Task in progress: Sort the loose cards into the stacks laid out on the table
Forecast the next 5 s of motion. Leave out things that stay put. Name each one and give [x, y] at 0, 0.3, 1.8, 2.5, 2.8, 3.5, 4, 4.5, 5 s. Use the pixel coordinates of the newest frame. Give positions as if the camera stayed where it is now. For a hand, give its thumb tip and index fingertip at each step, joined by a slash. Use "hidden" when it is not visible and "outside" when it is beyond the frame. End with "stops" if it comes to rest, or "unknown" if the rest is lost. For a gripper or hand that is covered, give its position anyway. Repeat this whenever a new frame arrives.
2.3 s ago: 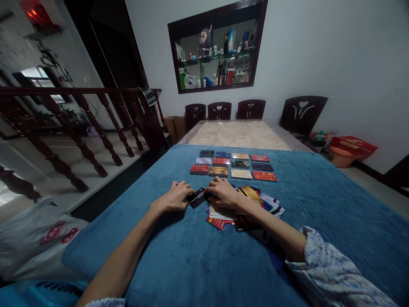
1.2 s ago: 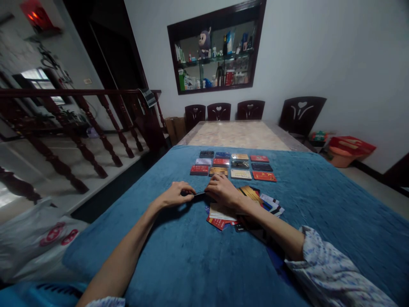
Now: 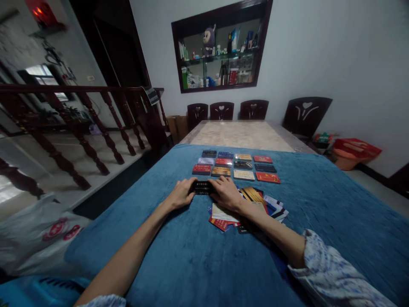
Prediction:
black card with white lettering: [202, 188] [203, 187] [207, 168] [210, 153] stops
left hand: [192, 193]/[198, 183] [193, 194]/[199, 182] [198, 173]/[204, 165] [202, 158]/[206, 153] [203, 155]/[206, 151] [204, 155]/[207, 155] [203, 156]/[206, 156] [203, 156]/[208, 151] [202, 152]/[204, 151]
right hand: [212, 194]/[207, 182] [212, 195]/[208, 182] [214, 176]/[214, 166] [215, 159]/[215, 154] [216, 156]/[216, 152] [215, 157]/[215, 153] [216, 157]/[215, 155] [216, 157]/[215, 152] [220, 153]/[218, 152]

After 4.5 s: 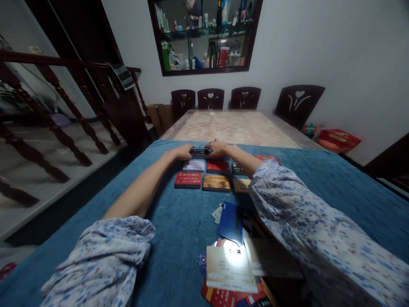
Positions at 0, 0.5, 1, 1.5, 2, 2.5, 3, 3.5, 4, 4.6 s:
blue card with white lettering: [231, 223] [231, 223] [231, 223] [231, 223] [230, 222] [223, 222] [224, 224] [219, 215] [216, 212] [216, 208]
left hand: [189, 157]/[196, 150] [188, 153]/[190, 151] [196, 175]/[198, 176] [220, 206]/[219, 204] [236, 230]/[220, 214] [219, 230]/[211, 218] [214, 231]/[209, 224] [200, 212]/[206, 214] [200, 208]/[208, 207] [197, 207]/[209, 195]
right hand: [207, 158]/[205, 151] [212, 154]/[209, 151] [222, 173]/[221, 176] [238, 203]/[226, 196] [243, 215]/[227, 206] [239, 217]/[221, 204] [234, 217]/[221, 210] [228, 204]/[222, 204] [229, 202]/[222, 199] [230, 203]/[218, 194]

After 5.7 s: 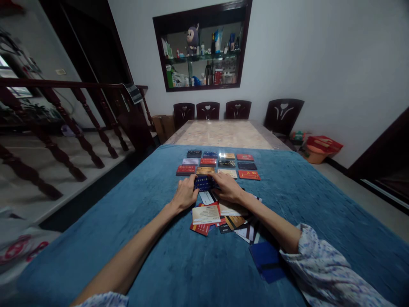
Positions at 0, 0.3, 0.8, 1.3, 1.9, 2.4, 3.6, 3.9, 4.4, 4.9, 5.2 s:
blue card with white lettering: [203, 182] [205, 182] [206, 182] [208, 172] [210, 158] [211, 152] stops
left hand: [197, 190]/[198, 179] [198, 191]/[199, 177] [198, 190]/[202, 179] [200, 180]/[205, 171] [202, 166]/[206, 160] [205, 158]/[207, 154] [205, 157]/[207, 155] [204, 158]/[206, 156] [203, 158]/[207, 155] [203, 156]/[208, 150] [205, 152]/[208, 149]
right hand: [216, 189]/[206, 175] [214, 188]/[208, 175] [214, 190]/[210, 177] [215, 181]/[213, 171] [216, 167]/[214, 160] [217, 160]/[215, 154] unknown

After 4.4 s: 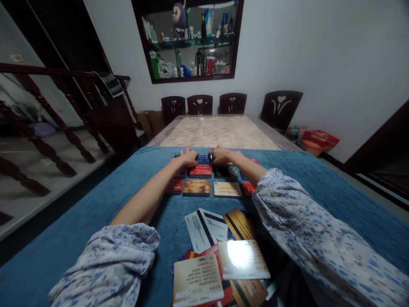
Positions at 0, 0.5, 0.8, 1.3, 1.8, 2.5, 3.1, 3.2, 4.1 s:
black card with cream back: [243, 258] [243, 258] [243, 258] [243, 258] [243, 258] [243, 258] [239, 258] [239, 257] [236, 241]
left hand: [194, 164]/[199, 160] [194, 162]/[200, 154] [197, 157]/[200, 153] [198, 170]/[202, 172] [199, 189]/[204, 191] [212, 232]/[219, 231] [226, 271]/[228, 262] [226, 271]/[228, 262] [220, 238]/[226, 236]
right hand: [211, 164]/[210, 160] [214, 163]/[209, 156] [216, 160]/[210, 153] [221, 167]/[220, 169] [230, 187]/[230, 190] [253, 230]/[248, 229] [256, 269]/[250, 255] [256, 267]/[248, 253] [249, 235]/[246, 237]

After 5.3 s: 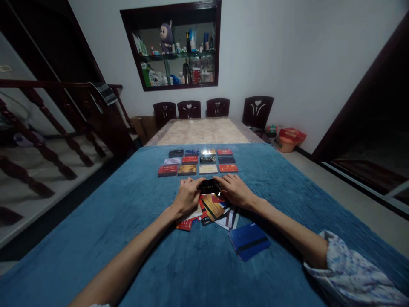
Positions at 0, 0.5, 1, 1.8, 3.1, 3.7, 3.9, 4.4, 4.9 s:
black card with cream back: [208, 186] [209, 185] [212, 180] [209, 164] [208, 159] stops
left hand: [198, 190]/[206, 180] [201, 194]/[206, 178] [202, 188]/[209, 175] [201, 169]/[206, 163] [200, 164]/[203, 161] [200, 165]/[202, 162] [199, 165]/[202, 161] [199, 162]/[205, 158] [197, 173]/[205, 169]
right hand: [222, 190]/[213, 178] [219, 191]/[214, 177] [221, 187]/[215, 174] [219, 169]/[213, 160] [215, 164]/[214, 160] [215, 163]/[214, 161] [215, 164]/[213, 160] [217, 160]/[213, 155] [221, 164]/[220, 166]

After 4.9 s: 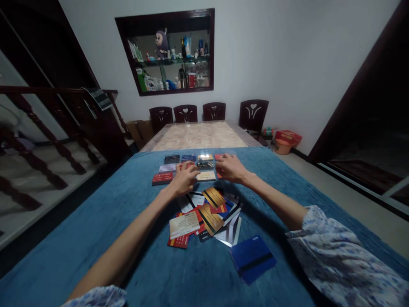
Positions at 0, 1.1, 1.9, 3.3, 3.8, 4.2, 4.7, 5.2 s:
gold card with black stripe: [213, 198] [214, 197] [217, 196] [216, 190] [216, 188] stops
left hand: [194, 180]/[202, 176] [200, 200]/[215, 194] [208, 202]/[216, 198] [207, 191]/[212, 192] [203, 192]/[212, 185] [204, 194]/[211, 183] stops
right hand: [219, 170]/[218, 172] [213, 207]/[219, 197] [226, 206]/[226, 201] [229, 188]/[223, 190] [228, 187]/[221, 182] [230, 193]/[219, 182] [225, 190]/[219, 181] [222, 191]/[218, 180]

